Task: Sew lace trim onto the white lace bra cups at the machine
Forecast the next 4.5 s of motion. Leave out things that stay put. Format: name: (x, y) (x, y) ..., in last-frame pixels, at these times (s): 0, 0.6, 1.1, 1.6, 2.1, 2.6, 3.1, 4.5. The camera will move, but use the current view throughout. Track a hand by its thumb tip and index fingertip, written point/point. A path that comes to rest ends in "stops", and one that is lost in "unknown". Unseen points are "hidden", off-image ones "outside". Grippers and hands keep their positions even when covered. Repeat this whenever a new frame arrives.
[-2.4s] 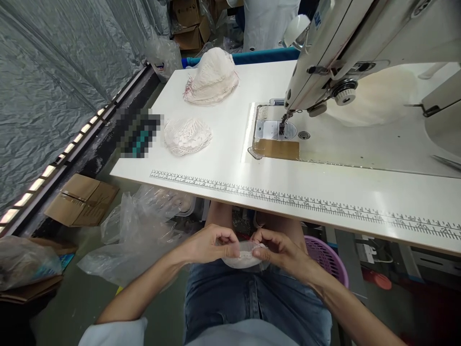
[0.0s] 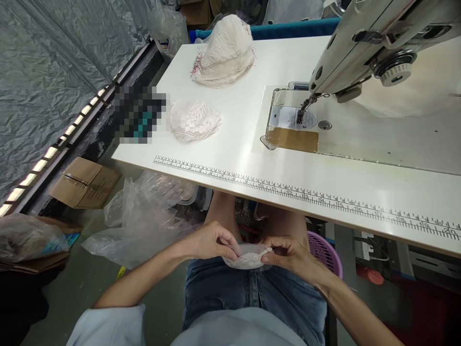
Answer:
left hand: (239, 258)/(242, 255) (239, 249)/(242, 252) (238, 248)/(243, 252) (244, 268)/(244, 259) (246, 266)/(244, 261) (241, 266)/(239, 263) (249, 265)/(241, 264) (248, 265)/(241, 264)
right hand: (261, 258)/(259, 258) (259, 252)/(261, 257) (258, 249)/(263, 254) (253, 255)/(253, 260) (254, 258)/(253, 264) (254, 259)/(250, 264) (252, 263)/(253, 256) (253, 255)/(258, 260)

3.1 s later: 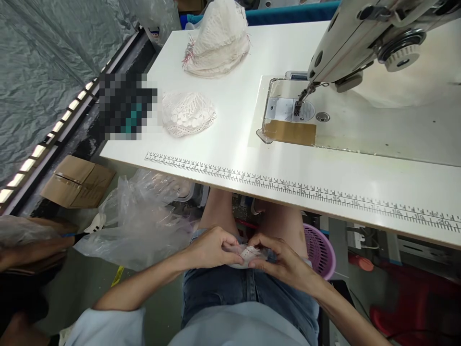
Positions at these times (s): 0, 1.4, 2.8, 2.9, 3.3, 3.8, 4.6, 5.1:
white lace bra cup: (249, 256) (245, 257) (243, 260) (244, 261) (249, 261) (250, 260) (265, 262) (299, 266)
left hand: (245, 261)/(238, 260) (245, 261)/(238, 261) (254, 263)/(242, 260) (254, 264)/(241, 260) (255, 269)/(246, 263) (262, 263)/(249, 260) (284, 259)/(271, 256) (292, 257)/(262, 246)
right hand: (249, 260)/(249, 252) (250, 252)/(255, 256) (249, 252)/(252, 257) (250, 249)/(255, 260) (252, 251)/(256, 263) (254, 251)/(258, 260) (278, 255)/(283, 264) (386, 262)/(368, 265)

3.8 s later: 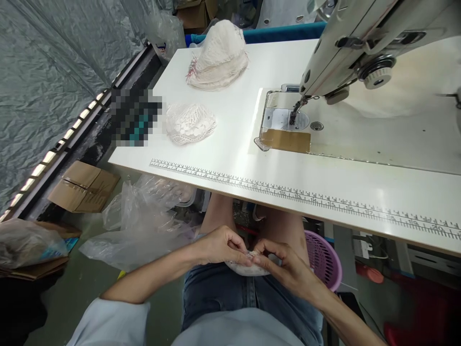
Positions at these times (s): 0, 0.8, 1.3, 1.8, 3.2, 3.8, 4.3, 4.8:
white lace bra cup: (249, 264) (264, 266) (298, 271) (278, 237) (267, 269) stops
red and yellow scissors: hidden outside outside outside (309, 286) (310, 286) (310, 285) (311, 280)
left hand: (260, 266)/(248, 264) (281, 263)/(270, 260) (290, 262)/(261, 251) (284, 248)/(264, 240) (271, 270)/(268, 264) (272, 271)/(270, 265) (275, 271)/(269, 264) (272, 268)/(268, 261)
right hand: (253, 254)/(257, 265) (276, 259)/(282, 269) (378, 265)/(362, 269) outside (308, 302)/(299, 269) (309, 299)/(300, 279) (305, 302)/(300, 277) (303, 287)/(301, 275)

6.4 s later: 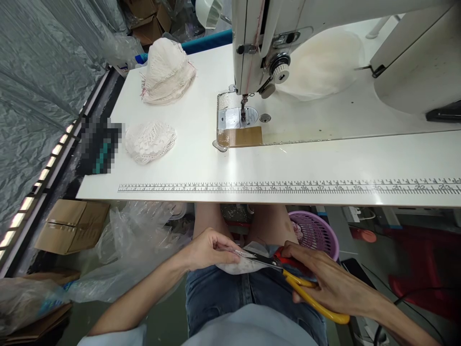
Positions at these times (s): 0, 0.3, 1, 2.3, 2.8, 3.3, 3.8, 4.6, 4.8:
white lace bra cup: (245, 260) (246, 258) (246, 257) (238, 258) (227, 262) (222, 263) (206, 255) (107, 89) (141, 58)
red and yellow scissors: (289, 271) (288, 269) (278, 265) (328, 170) stops
left hand: (242, 261)/(246, 254) (243, 259)/(246, 252) (245, 259)/(248, 252) (239, 262)/(243, 255) (227, 263)/(234, 258) (222, 265)/(230, 257) (203, 254)/(215, 247) (71, 108)/(93, 88) (125, 60)/(114, 42)
right hand: (288, 288)/(279, 261) (287, 287)/(286, 269) (285, 282)/(280, 266) unknown

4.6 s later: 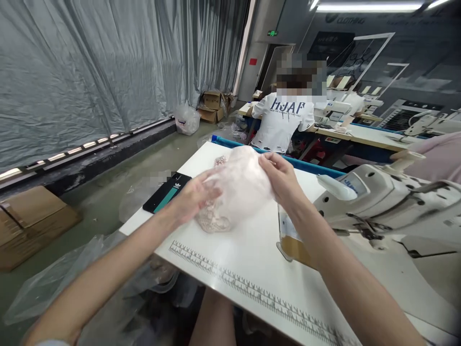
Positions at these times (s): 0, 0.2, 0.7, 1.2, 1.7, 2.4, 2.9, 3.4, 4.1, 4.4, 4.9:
white lace bra cup: (241, 181) (242, 154) (243, 165) (240, 162) stops
white lace piece: (215, 216) (215, 216) (215, 216) (217, 209) (220, 208) (207, 202) (196, 198) (194, 205) (197, 220) (272, 274) (269, 259)
white lace piece: hidden hidden hidden hidden hidden hidden (216, 210) (214, 209) (460, 297) (360, 306) (363, 300)
left hand: (222, 188)/(223, 168) (233, 151)/(229, 138) (238, 160)/(239, 153) (231, 216)/(235, 220) (227, 193)/(224, 192) (204, 177)/(200, 177) (196, 184)/(192, 180) (195, 190)/(191, 186) (214, 199)/(212, 190) (304, 270)/(300, 265) (303, 286)/(326, 276)
right hand: (260, 157)/(262, 166) (257, 134)/(256, 141) (257, 157)/(260, 156) (249, 209)/(246, 213) (241, 216)/(240, 220) (231, 218)/(226, 216) (232, 211)/(230, 216) (226, 212)/(224, 218) outside (407, 323)/(371, 307) outside

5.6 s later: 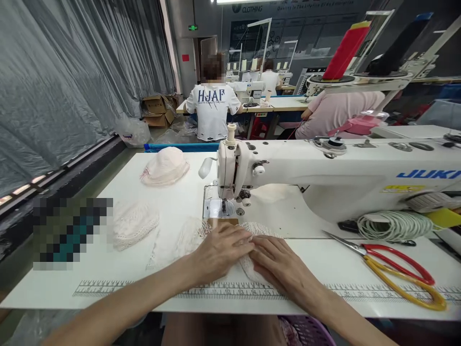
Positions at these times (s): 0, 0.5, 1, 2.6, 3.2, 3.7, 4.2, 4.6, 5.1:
red and yellow scissors: (373, 257) (373, 257) (373, 257) hidden (277, 254) (320, 258) (371, 262) stops
white lace piece: (265, 250) (270, 256) (266, 257) (270, 265) (270, 265) (270, 265) (270, 265) (270, 251) (272, 242)
left hand: (238, 250)/(261, 251) (230, 258)/(233, 265) (247, 258)/(242, 259) (223, 239)/(223, 245) (222, 241)/(222, 247) outside (194, 256)/(212, 252) (211, 261)/(226, 241) (220, 265)/(233, 239)

